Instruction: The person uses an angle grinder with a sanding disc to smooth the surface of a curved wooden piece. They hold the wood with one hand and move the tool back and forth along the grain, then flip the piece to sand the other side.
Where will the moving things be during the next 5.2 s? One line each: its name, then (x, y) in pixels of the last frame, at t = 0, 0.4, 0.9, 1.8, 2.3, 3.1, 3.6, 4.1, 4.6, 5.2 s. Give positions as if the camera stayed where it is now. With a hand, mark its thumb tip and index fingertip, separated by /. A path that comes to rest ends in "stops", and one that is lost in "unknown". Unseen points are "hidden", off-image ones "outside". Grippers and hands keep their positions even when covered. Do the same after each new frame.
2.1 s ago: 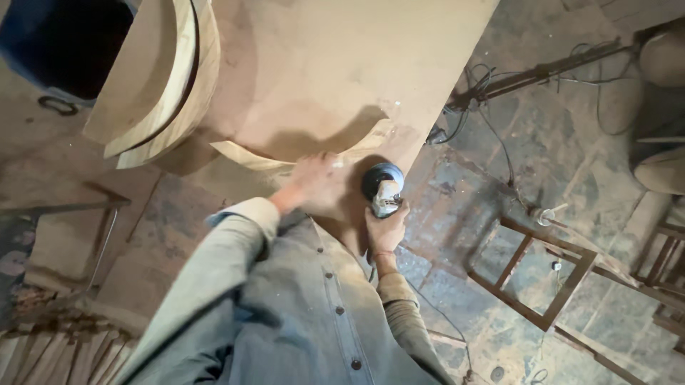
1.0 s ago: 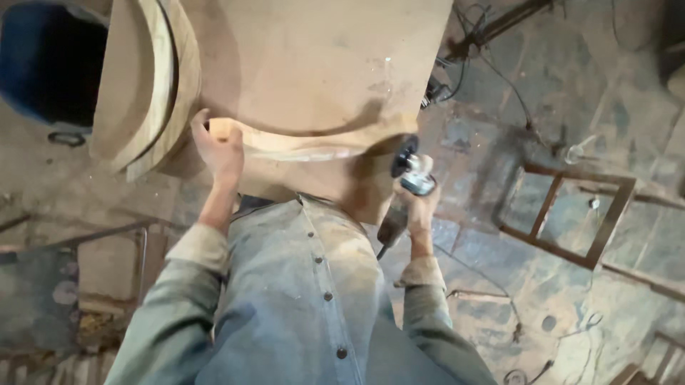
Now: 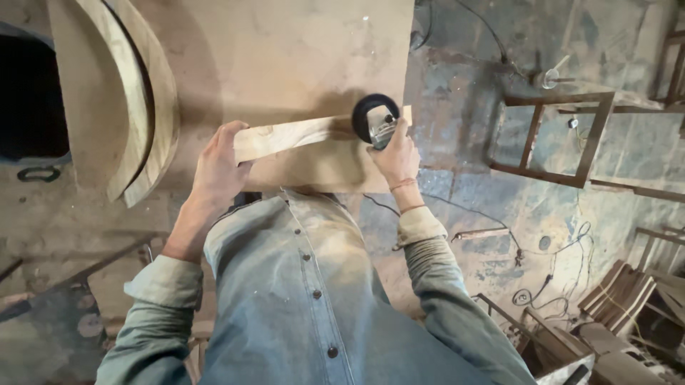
angle grinder with sanding disc: (382, 127) (362, 141) (379, 133) (383, 133) (358, 144) (371, 142) (379, 130) (406, 148) (374, 136) (372, 133)
right hand: (366, 147)/(402, 110) (345, 159)/(378, 125) (356, 152)/(393, 119) (365, 156)/(400, 121) (345, 166)/(373, 128) (356, 161)/(389, 128) (358, 145)/(400, 119) (383, 155)/(420, 135) (353, 152)/(393, 127) (349, 151)/(390, 129)

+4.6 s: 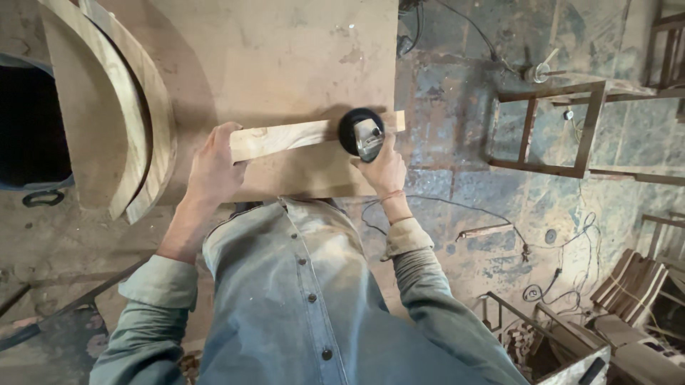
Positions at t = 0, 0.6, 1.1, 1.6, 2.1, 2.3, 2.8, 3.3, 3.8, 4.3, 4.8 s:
curved wooden piece: (315, 133) (315, 134) (316, 133) (307, 136) (320, 134) (316, 138) (314, 140) (305, 141) (302, 143) stops
angle grinder with sanding disc: (367, 139) (365, 136) (365, 140) (344, 148) (394, 139) (410, 143) (383, 163) (379, 161) (381, 160) (380, 164) (397, 183)
left hand: (248, 158)/(235, 126) (245, 158)/(233, 128) (247, 159)/(238, 126) (247, 158)/(235, 124) (254, 156)/(239, 125) (257, 145)/(229, 123) (286, 136)/(271, 115) (346, 124)/(344, 109) (275, 160)/(265, 141) (308, 150)/(303, 134) (296, 151)/(285, 136)
right hand: (347, 157)/(385, 129) (343, 156)/(383, 131) (352, 160)/(386, 123) (327, 167)/(359, 121) (389, 154)/(416, 120) (395, 154)/(433, 130) (365, 174)/(398, 152) (363, 172)/(394, 151) (364, 176)/(397, 151) (363, 178)/(396, 154) (378, 194)/(408, 175)

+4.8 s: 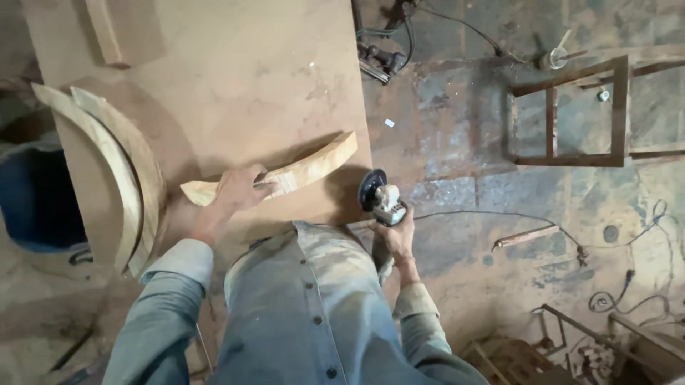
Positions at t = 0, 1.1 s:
left hand: (279, 188)/(269, 175) (313, 153)/(300, 160)
right hand: (366, 219)/(398, 195) (298, 168)/(298, 132)

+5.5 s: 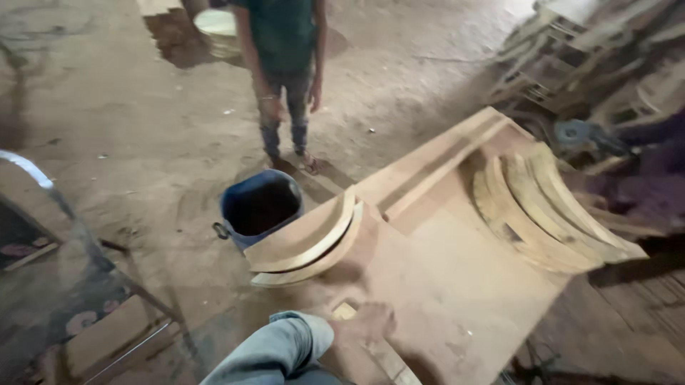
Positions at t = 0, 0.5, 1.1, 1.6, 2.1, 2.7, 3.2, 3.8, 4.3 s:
curved wooden piece: (381, 351) (377, 346) (383, 375) (375, 381) (370, 378) (367, 381) (377, 380) (373, 380) (381, 374)
left hand: (397, 319)/(389, 319) (404, 352)/(387, 351) (386, 348)/(376, 342) (372, 339)/(359, 337) (365, 339)/(359, 338) (362, 337)/(356, 338) (372, 336)/(364, 340) (367, 338)/(363, 337) (377, 340)/(370, 340)

